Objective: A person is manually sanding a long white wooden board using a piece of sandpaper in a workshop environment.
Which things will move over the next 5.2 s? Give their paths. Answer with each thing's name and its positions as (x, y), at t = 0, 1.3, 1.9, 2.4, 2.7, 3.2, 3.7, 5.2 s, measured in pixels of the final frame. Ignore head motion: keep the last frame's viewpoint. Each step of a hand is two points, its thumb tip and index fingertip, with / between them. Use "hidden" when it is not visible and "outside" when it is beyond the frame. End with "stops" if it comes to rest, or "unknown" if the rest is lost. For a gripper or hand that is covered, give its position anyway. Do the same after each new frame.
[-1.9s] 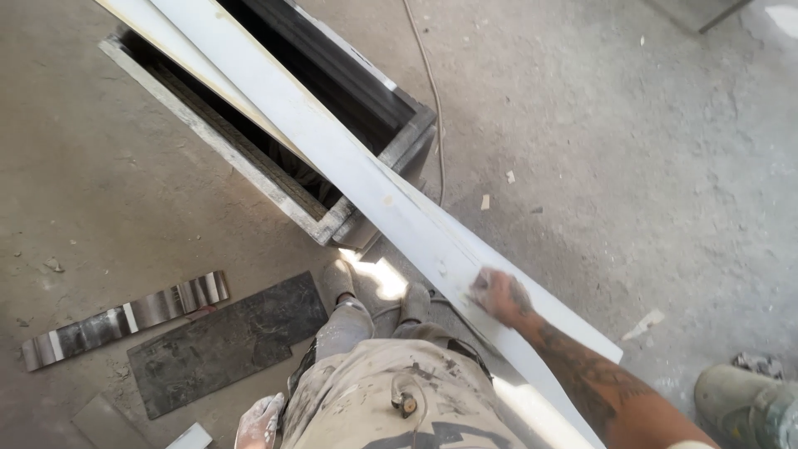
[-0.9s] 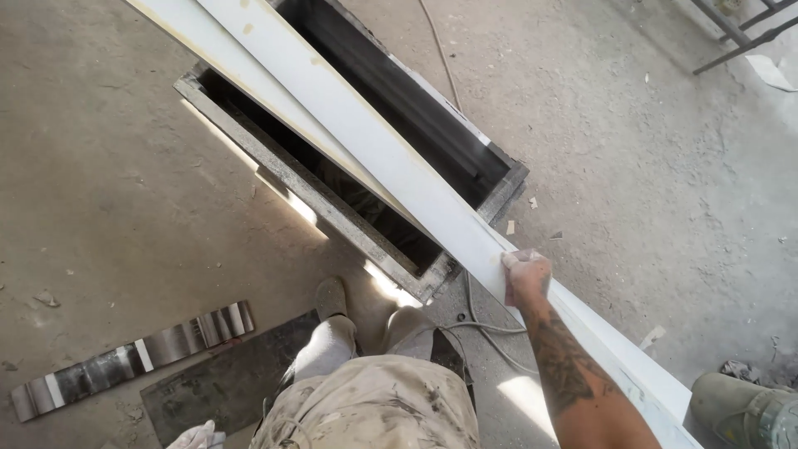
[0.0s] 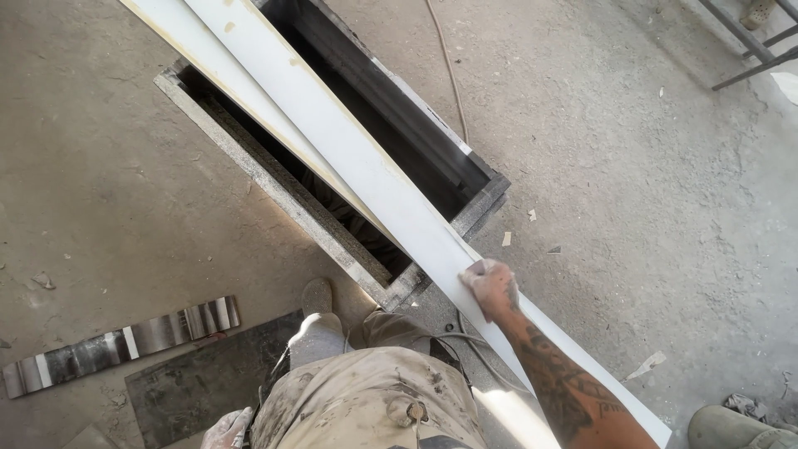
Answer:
long white wooden board: (322, 118) (322, 118) (322, 118) (322, 118) (322, 118) (322, 118) (322, 118) (291, 97)
pinkish piece of sandpaper: (478, 279) (483, 274) (475, 278) (486, 270) (507, 260) (523, 322) (492, 353) hidden
left hand: (255, 435)/(253, 407) (266, 445)/(256, 405) (255, 445)/(253, 408) outside/(249, 409) (242, 419)/(246, 397) (229, 382)/(237, 358) (314, 261)/(310, 253) (268, 110)/(314, 82)
right hand: (461, 274)/(466, 276) (475, 265)/(478, 266) (461, 270)/(467, 274) (475, 265)/(476, 274) (510, 246)/(513, 254) (548, 309)/(542, 306) (502, 347)/(495, 339) unknown

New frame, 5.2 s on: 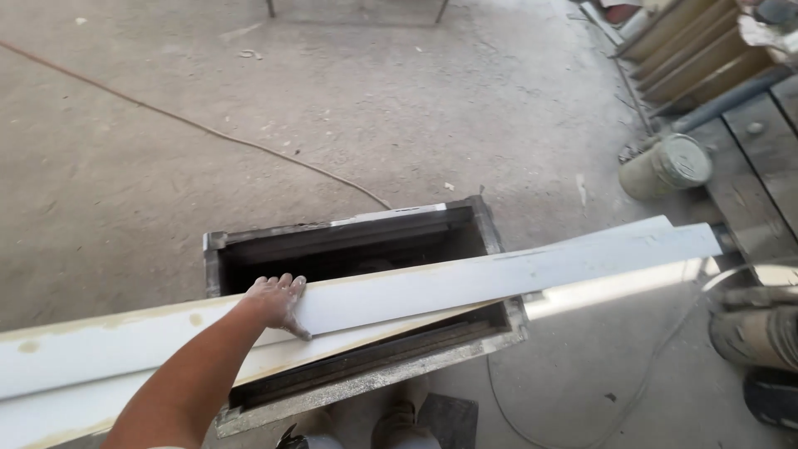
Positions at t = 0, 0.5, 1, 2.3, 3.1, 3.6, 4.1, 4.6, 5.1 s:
long white wooden board: (299, 311) (295, 350) (336, 368) (363, 352) stops
long white wooden board: (287, 353) (338, 366) (371, 388) (373, 379) stops
pinkish piece of sandpaper: hidden hidden outside (316, 396) (493, 327) (514, 309) (400, 323) (327, 353) (323, 354)
left hand: (312, 337)/(302, 282) (337, 378)/(319, 310) (366, 400)/(374, 339) (278, 341)/(272, 360) (282, 342)/(269, 362) (277, 339)/(269, 372) (276, 340)/(266, 371) stops

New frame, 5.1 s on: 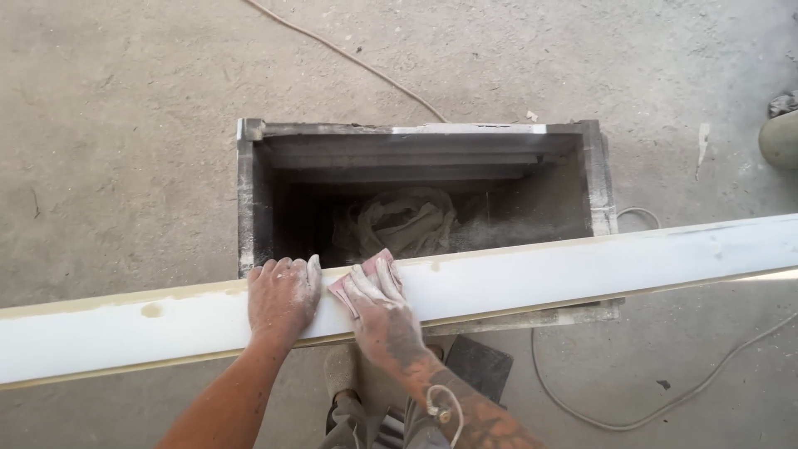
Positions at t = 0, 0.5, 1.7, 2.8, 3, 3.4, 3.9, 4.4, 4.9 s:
pinkish piece of sandpaper: (365, 282) (370, 277) (563, 247) (626, 235) (514, 262) (473, 258) (463, 273) (451, 279) (470, 263)
right hand: (357, 310)/(344, 283) (348, 298)/(336, 281) (558, 259)/(532, 247) (615, 234)/(603, 218) (519, 279)/(503, 259) (464, 268)/(457, 253) (446, 276)/(433, 253) (433, 295)/(432, 269) (454, 280)/(440, 264)

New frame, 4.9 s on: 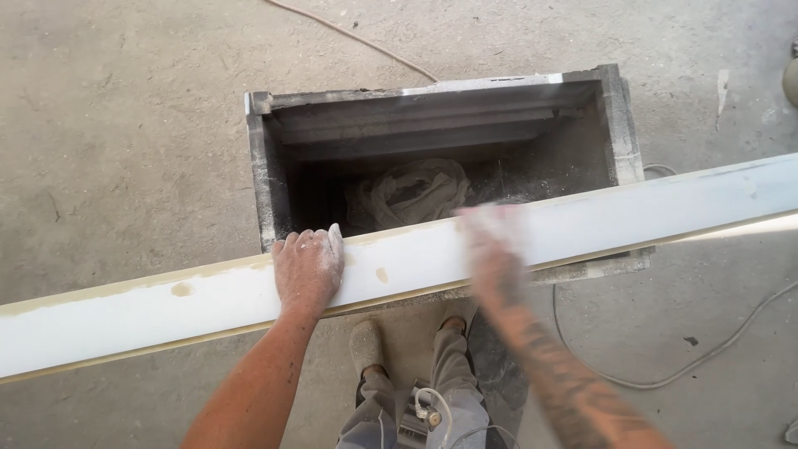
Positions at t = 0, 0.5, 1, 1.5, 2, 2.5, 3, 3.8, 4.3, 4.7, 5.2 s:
pinkish piece of sandpaper: (490, 226) (520, 224) (684, 195) (729, 201) (624, 215) (516, 249) (500, 259) (464, 348) (479, 255) (460, 244) (455, 238)
left hand: (337, 228)/(325, 255) (338, 235)/(325, 260) (330, 230)/(319, 270) (314, 236)/(306, 267) (307, 254)/(329, 228) (314, 235)/(305, 276) (325, 228)/(318, 267) (457, 326)/(468, 312) (502, 272)/(502, 245) (482, 247)/(477, 228) (484, 248)/(476, 227)
right hand: (475, 244)/(459, 229) (487, 232)/(484, 221) (670, 189)/(655, 174) (715, 204)/(702, 184) (610, 224)/(596, 208) (507, 249)/(484, 251) (485, 263)/(460, 265) (487, 328)/(478, 267) (599, 206)/(602, 178) (598, 183)/(600, 167) (602, 181)/(600, 181)

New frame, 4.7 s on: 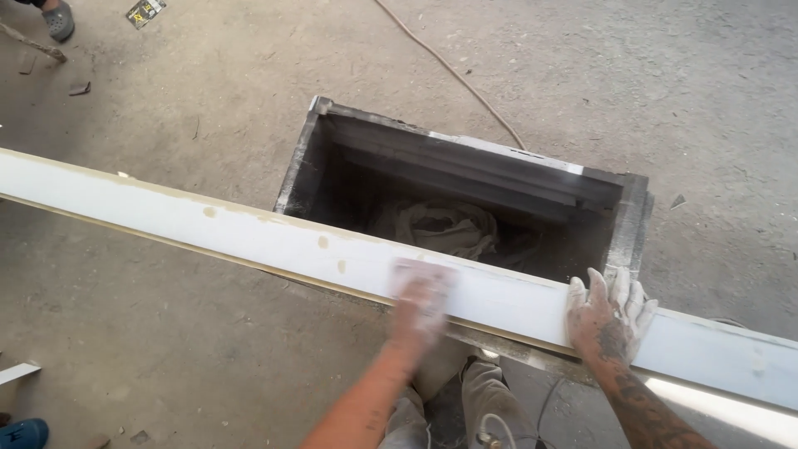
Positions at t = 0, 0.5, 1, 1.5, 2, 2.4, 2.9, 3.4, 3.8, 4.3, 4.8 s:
pinkish piece of sandpaper: (424, 281) (418, 272) (401, 285) (407, 279) (415, 265) (411, 267) (377, 256) (391, 256) (457, 275) (457, 276) (464, 280)
left hand: (440, 291)/(446, 274) (438, 291)/(440, 271) (420, 295)/(422, 279) (421, 289)/(420, 271) (432, 274)/(431, 253) (413, 286)/(441, 269) (392, 260)/(406, 259) (404, 267)/(418, 262) (479, 298)/(479, 289) (461, 295)/(485, 276) (468, 302)/(491, 282)
right hand: (576, 285)/(592, 272) (580, 284)/(587, 285) (576, 284)/(583, 286) (578, 283)/(585, 285) (575, 285)/(582, 288) (575, 284)/(583, 288) (578, 282)/(589, 286) (582, 281)/(592, 287) (581, 282)/(592, 287) (581, 281)/(590, 287) (578, 287)/(589, 293)

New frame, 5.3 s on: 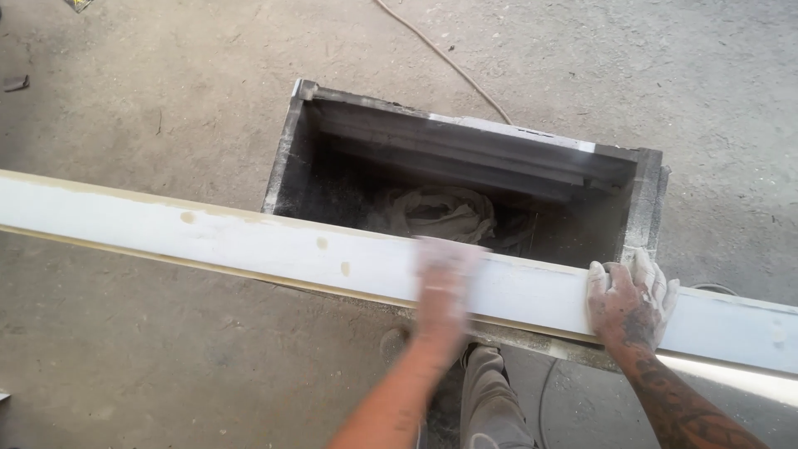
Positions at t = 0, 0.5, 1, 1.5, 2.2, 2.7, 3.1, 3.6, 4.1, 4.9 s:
pinkish piece of sandpaper: (450, 259) (367, 245) (342, 256) (295, 268) (495, 313) (464, 262) (318, 241) (325, 248) (418, 260) (392, 269)
left hand: (461, 279)/(473, 253) (377, 255)/(397, 230) (343, 270)/(361, 253) (293, 279)/(311, 268) (514, 338)/(510, 314) (462, 284)/(488, 252) (333, 249)/(349, 243) (343, 262)/(349, 264) (423, 272)/(432, 249) (399, 300)/(411, 276)
right hand: (597, 267)/(602, 272) (591, 267)/(595, 272) (597, 263)/(603, 270) (598, 263)/(606, 267) (601, 265)/(610, 270) (601, 267)/(608, 273) (597, 264)/(602, 263) (631, 267)/(623, 248) (678, 327)/(692, 298) (685, 331)/(708, 303)

